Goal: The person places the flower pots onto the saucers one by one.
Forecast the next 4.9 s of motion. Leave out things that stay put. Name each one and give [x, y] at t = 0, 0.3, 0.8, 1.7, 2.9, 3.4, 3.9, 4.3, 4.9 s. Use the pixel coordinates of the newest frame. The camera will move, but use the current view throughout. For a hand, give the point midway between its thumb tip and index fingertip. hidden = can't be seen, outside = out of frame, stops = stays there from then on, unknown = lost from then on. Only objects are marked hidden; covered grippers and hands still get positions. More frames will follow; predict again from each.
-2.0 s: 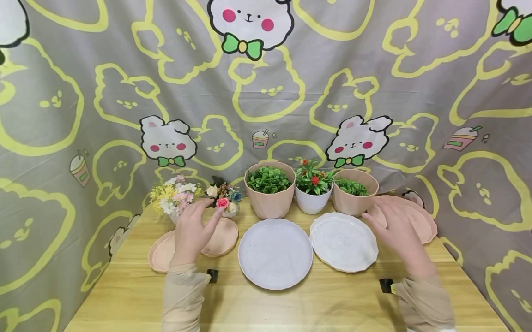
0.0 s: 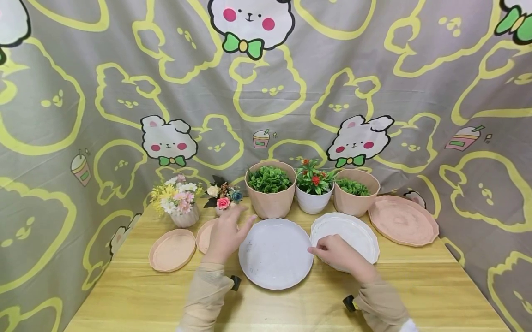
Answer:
left hand: [251, 213] [255, 215] [257, 217] [255, 208] [250, 185] stops

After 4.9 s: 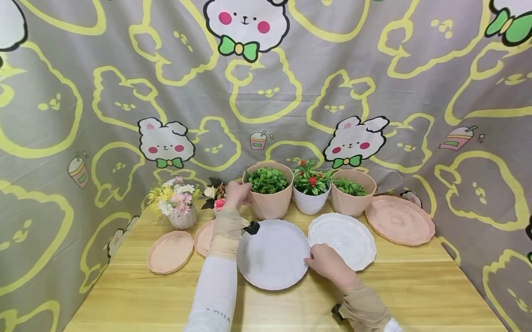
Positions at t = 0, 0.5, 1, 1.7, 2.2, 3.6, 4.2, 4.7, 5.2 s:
large peach pot with green plant: [269, 191] [269, 191] [269, 187] [268, 195] [270, 209] [273, 234] stops
left hand: [250, 188] [248, 184] [245, 178] [243, 183] [243, 193] [247, 214] [245, 215] [234, 244] [235, 263]

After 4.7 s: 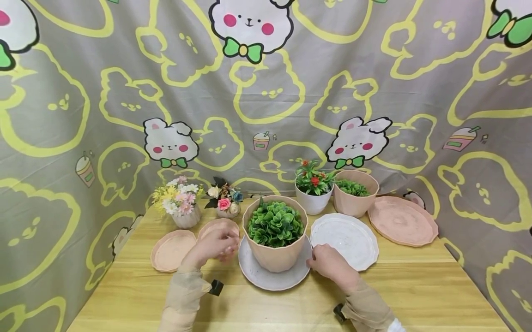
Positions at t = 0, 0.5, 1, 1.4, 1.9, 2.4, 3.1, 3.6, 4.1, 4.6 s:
large peach pot with green plant: [275, 234] [275, 234] [275, 234] [275, 233] [275, 227] [274, 219] [274, 210] stops
large lavender-gray saucer: [276, 255] [276, 255] [276, 255] [276, 255] [275, 247] [274, 240] [274, 231] stops
left hand: [238, 243] [238, 262] [239, 267] [240, 266] [241, 259] [243, 254] [249, 249] [243, 243] [244, 237] [246, 222]
right hand: [313, 268] [314, 272] [312, 273] [312, 273] [311, 265] [306, 261] [299, 257] [301, 253] [307, 249] [323, 243]

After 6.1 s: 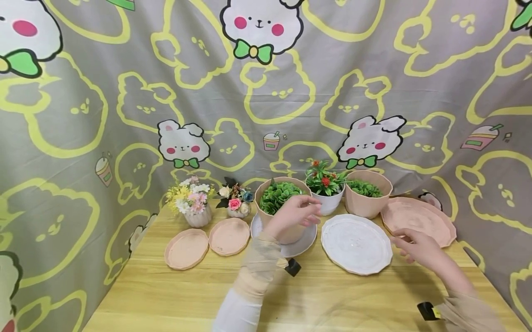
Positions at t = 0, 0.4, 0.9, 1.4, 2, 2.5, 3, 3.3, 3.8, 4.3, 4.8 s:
left hand: [323, 207] [339, 211] [347, 210] [352, 205] [358, 200] [357, 196] [358, 194] stops
right hand: [395, 237] [424, 233] [442, 234] [452, 241] [449, 246] [450, 248] stops

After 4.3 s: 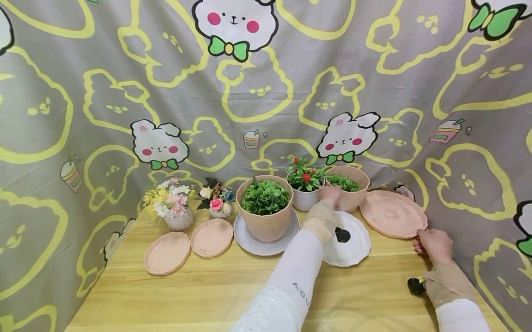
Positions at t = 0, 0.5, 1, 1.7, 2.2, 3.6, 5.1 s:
medium peach pot with green plant: [347, 189] [346, 189] [346, 189] [346, 188] [349, 186] [383, 193] [395, 201]
left hand: [337, 190] [336, 187] [337, 190] [333, 193] [335, 191] [369, 198] [384, 199]

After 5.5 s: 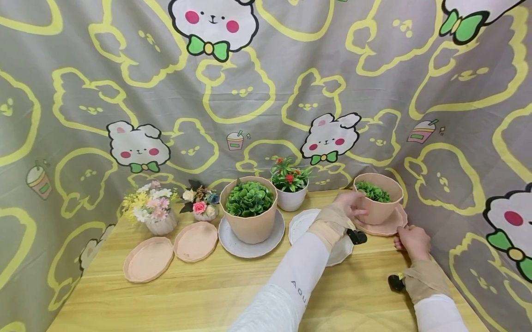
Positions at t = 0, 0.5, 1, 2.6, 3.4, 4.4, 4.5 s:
left hand: [366, 196] [367, 194] [367, 194] [336, 193] [319, 200] [300, 196] [300, 196]

